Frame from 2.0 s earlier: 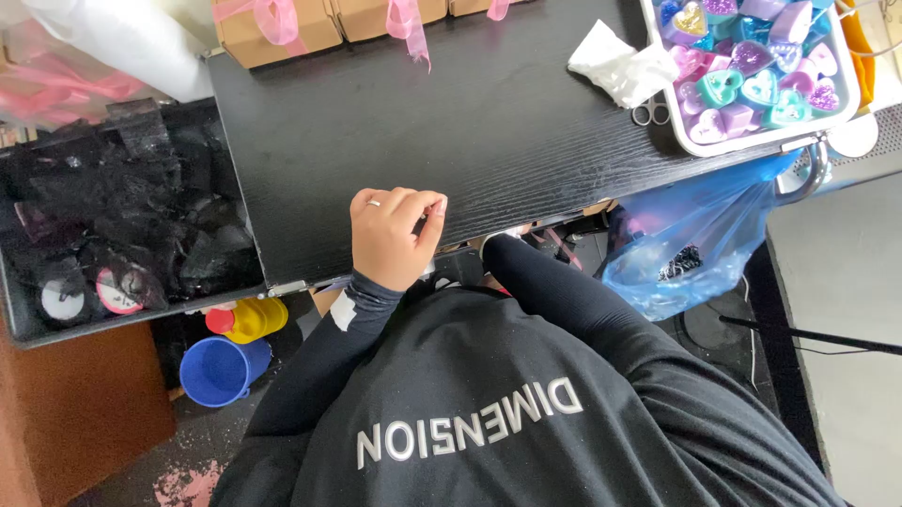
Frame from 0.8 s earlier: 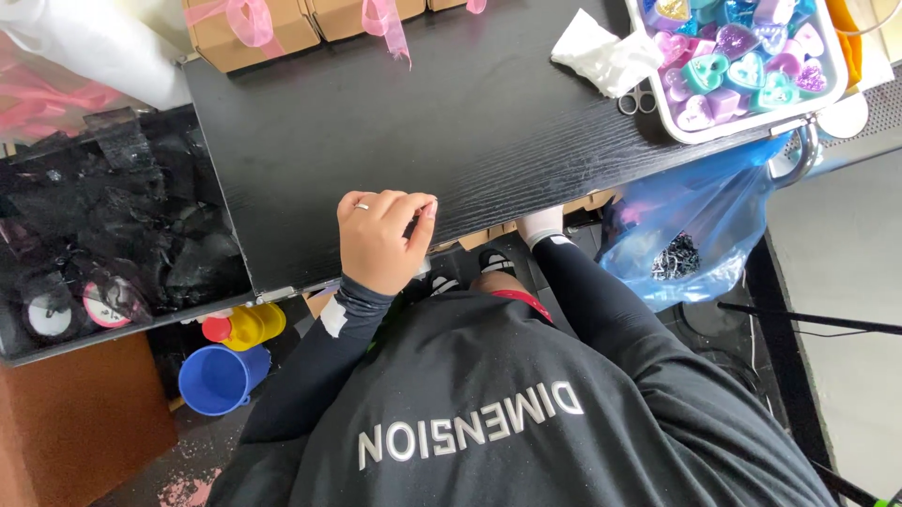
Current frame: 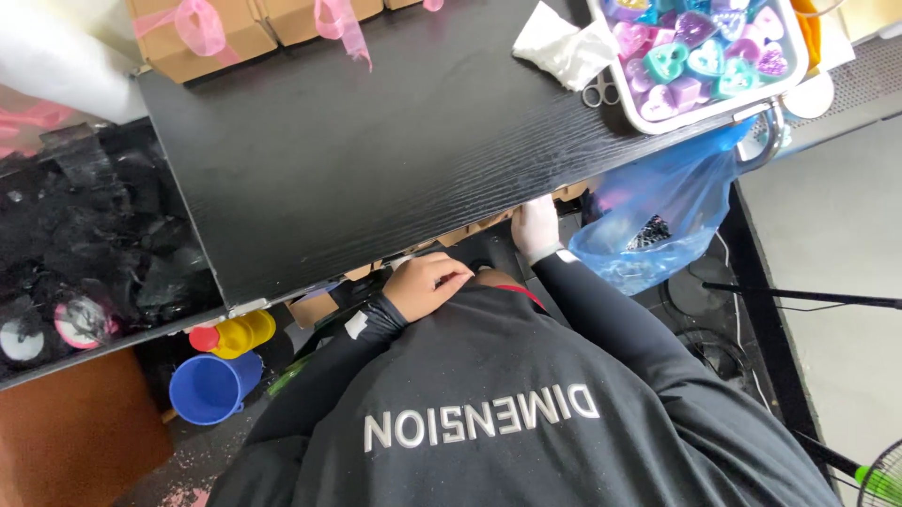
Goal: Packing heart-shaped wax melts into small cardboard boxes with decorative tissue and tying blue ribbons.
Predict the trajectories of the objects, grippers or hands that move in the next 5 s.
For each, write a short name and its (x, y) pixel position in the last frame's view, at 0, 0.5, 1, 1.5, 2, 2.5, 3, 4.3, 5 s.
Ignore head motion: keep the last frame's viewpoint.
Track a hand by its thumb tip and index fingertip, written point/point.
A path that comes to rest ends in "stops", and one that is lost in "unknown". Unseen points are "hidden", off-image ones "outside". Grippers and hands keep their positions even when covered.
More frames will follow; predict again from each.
small cardboard box: hidden (618, 259) (500, 153) (341, 138) (389, 119) (440, 92) stops
bunch of black and white shredded paper: hidden hidden hidden hidden hidden hidden hidden (561, 212) (602, 195)
blue plastic bag: (660, 211) (660, 211) (660, 211) (660, 211) (660, 211) (660, 211) (660, 226) (604, 182) (588, 186)
left hand: (464, 277)/(468, 273) (501, 283)/(504, 280) (487, 242)/(468, 149) (380, 174)/(393, 158) (371, 116)/(322, 85) (401, 120)/(305, 92) (599, 296)/(609, 292) (541, 252)/(530, 192) (543, 236)/(535, 216)
right hand: (521, 204)/(515, 186) (639, 274)/(625, 258) (486, 224)/(468, 222) (414, 208)/(388, 124) (465, 201)/(457, 192) (655, 238)/(673, 232) (569, 300)/(570, 286) (560, 222)/(563, 203) (612, 180)/(605, 170)

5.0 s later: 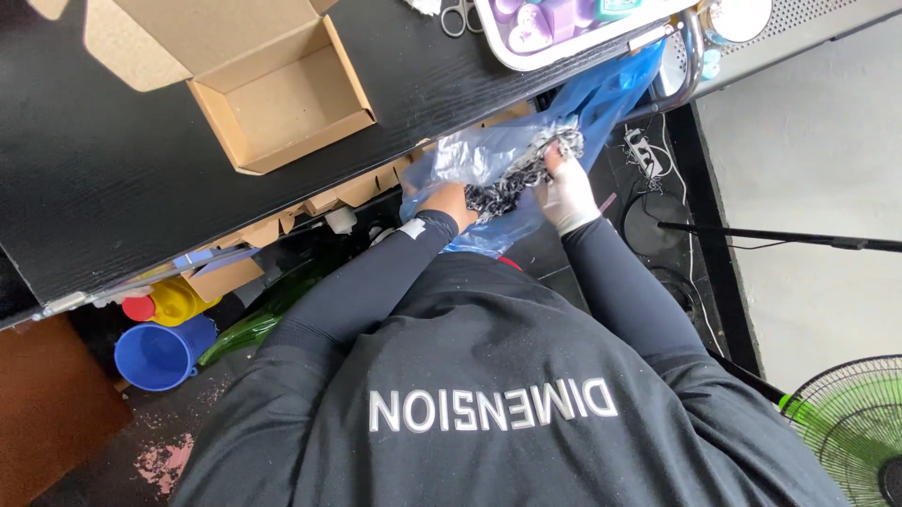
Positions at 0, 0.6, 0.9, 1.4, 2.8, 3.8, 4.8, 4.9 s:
bunch of black and white shredded paper: (536, 166) (494, 180) (504, 177) (509, 162) (648, 145) (365, 248) hidden hidden
blue plastic bag: (514, 162) (515, 152) (516, 151) (513, 145) (503, 160) (540, 121) stops
left hand: (476, 213)/(467, 191) (469, 206)/(460, 177) (473, 212)/(467, 172) (464, 202)/(467, 180) (472, 200)/(462, 152) (312, 202)/(386, 192) (289, 160)/(320, 154) (296, 159)/(327, 151)
right hand: (544, 150)/(537, 138) (511, 200)/(515, 187) (510, 185)/(523, 178) (508, 187)/(501, 161) (641, 181)/(625, 142) (382, 282)/(353, 232) (285, 241)/(226, 165) (257, 229)/(193, 180)

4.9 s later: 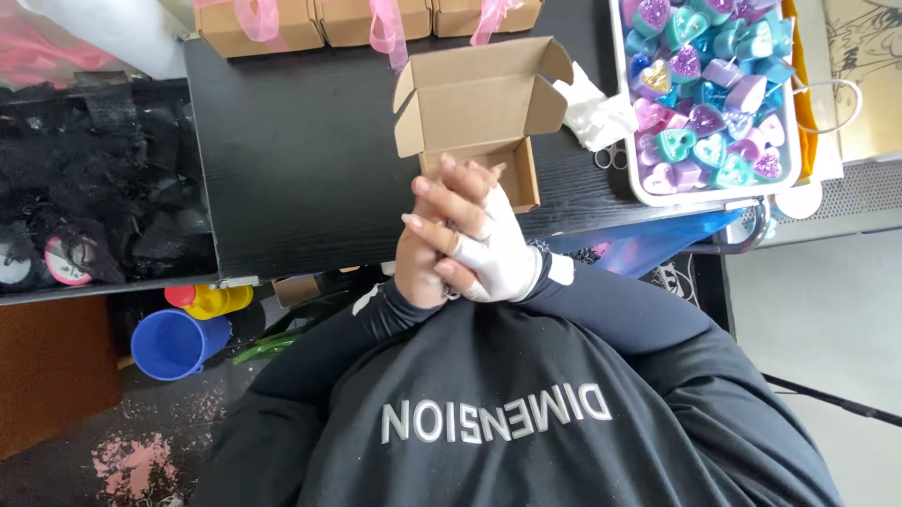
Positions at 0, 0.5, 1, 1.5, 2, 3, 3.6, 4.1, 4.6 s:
bunch of black and white shredded paper: hidden (447, 237) (446, 210) (502, 186) (481, 180) (498, 191) (488, 197) (505, 187) (498, 186)
left hand: (453, 223)/(477, 223) (391, 185)/(462, 172) (451, 205)/(464, 174) (502, 203)/(510, 158) (461, 215)/(459, 204) (486, 252)/(480, 202) (478, 274)/(459, 225) (487, 265)/(485, 213) (476, 256)/(477, 200)
right hand: (433, 272)/(407, 226) (451, 233)/(422, 185) (443, 247)/(430, 160) (525, 226)/(525, 212) (512, 252)/(530, 216) (515, 268)/(514, 200) (509, 261)/(519, 220) (517, 244)/(521, 211) (518, 240)/(523, 210)

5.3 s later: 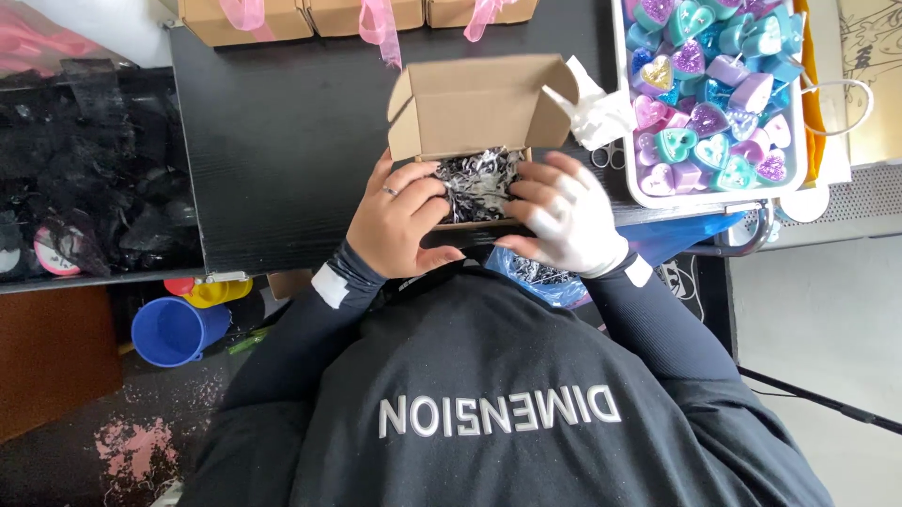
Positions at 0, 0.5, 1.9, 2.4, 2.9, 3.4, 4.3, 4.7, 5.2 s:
small cardboard box: (476, 144) (463, 133) (444, 116) stops
bunch of black and white shredded paper: (479, 186) (453, 174) (445, 160) stops
purple heart wax melt: (708, 120) (708, 120) (708, 120) (708, 120) (770, 108) (534, 206) (535, 206) (538, 209) (435, 232)
teal heart wax melt: (676, 145) (676, 145) (676, 145) (676, 145) (676, 145) (676, 145) (686, 159) (579, 205) (527, 191)
white tissue: (599, 113) (599, 113) (599, 113) (599, 113) (599, 113) (599, 113) (599, 113) (599, 113) (574, 95)
left hand: (467, 253)/(439, 209) (431, 239)/(438, 184) (459, 205)/(443, 182) (455, 201)/(440, 172) (447, 201)/(438, 184) (445, 197)/(434, 171) (539, 232)/(534, 186) (549, 226)/(533, 184) (450, 247)/(421, 209)
right hand: (496, 240)/(511, 211) (448, 236)/(464, 163) (738, 153)/(725, 123) (715, 153)/(698, 111) (709, 153)/(764, 99) (520, 235)/(544, 188) (659, 171)/(702, 143) (559, 222)/(568, 177) (562, 164)/(566, 124)

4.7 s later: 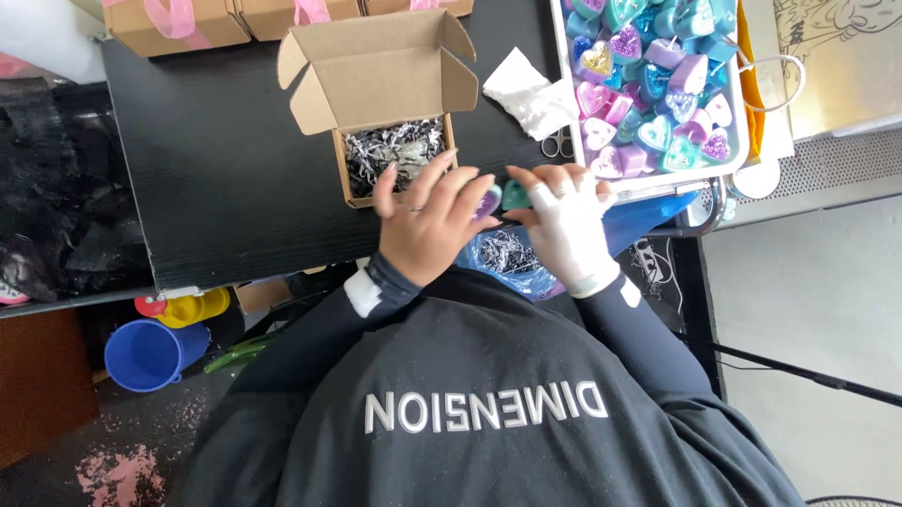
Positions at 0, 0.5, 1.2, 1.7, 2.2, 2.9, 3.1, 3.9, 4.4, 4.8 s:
purple heart wax melt: (486, 203) (377, 235) (430, 225) (423, 232) (415, 240) (441, 236) (428, 237) (308, 222) (305, 214) (305, 214)
teal heart wax melt: (516, 196) (455, 185) (455, 185) (455, 185) (455, 185) (455, 185) (455, 185) (455, 185) (442, 208) (396, 252)
white tissue: (530, 94) (509, 85) (448, 173) (416, 237) (455, 233) (436, 264) (443, 278) (497, 219) (489, 224) (459, 229)
left hand: (500, 219)/(478, 178) (396, 248)/(357, 213) (431, 245)/(386, 190) (453, 249)/(382, 204) (446, 272)/(418, 215) (448, 288)/(443, 201) (443, 278)/(429, 207) (331, 233)/(283, 198) (325, 242)/(276, 214) (419, 266)/(413, 222)
right hand: (511, 215)/(513, 169) (507, 157)/(505, 116) (480, 193)/(481, 177) (434, 260)/(432, 240) (474, 265)/(465, 250) (460, 244)/(428, 234) (453, 240)/(434, 254) (460, 226)/(497, 163) (447, 231)/(466, 181) (418, 279)/(414, 230)

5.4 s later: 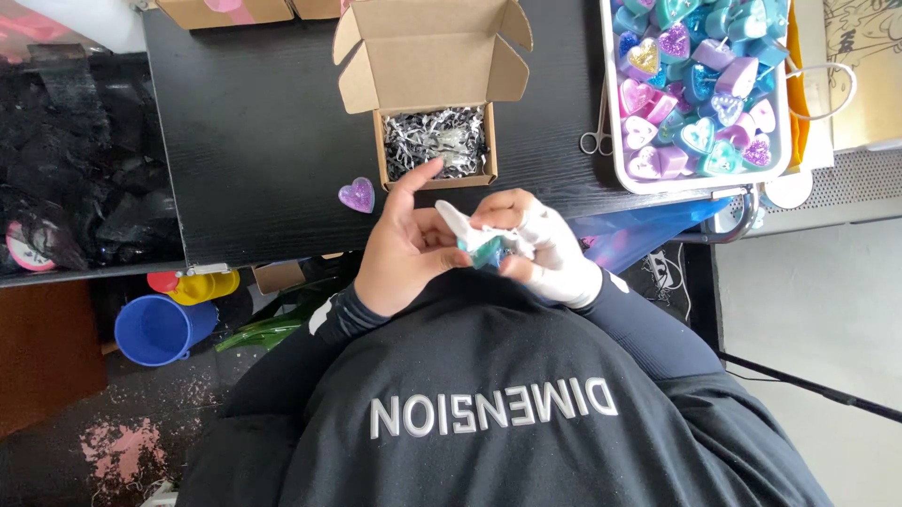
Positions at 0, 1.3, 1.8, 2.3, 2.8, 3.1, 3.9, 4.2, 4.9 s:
teal heart wax melt: (483, 252) (501, 253) (494, 252) (457, 224) (448, 229) (434, 228) (428, 216) stops
white tissue: (465, 225) (483, 226) (515, 273) (579, 141) (562, 105) (585, 118) stops
left hand: (471, 262)/(440, 166) (508, 271)/(507, 224) (496, 275)/(503, 234) (439, 230)/(463, 204) (430, 235)/(453, 212) (443, 246)/(434, 204) (297, 205)/(294, 190) (147, 236)/(106, 220) (100, 230)/(91, 227)
right hand: (499, 251)/(483, 220) (535, 248)/(468, 241) (523, 240)/(500, 257) (574, 163)/(571, 141) (547, 157)/(556, 131) (508, 204)/(509, 186) (492, 216)/(487, 206) (487, 214)/(481, 202) (483, 217)/(473, 198)

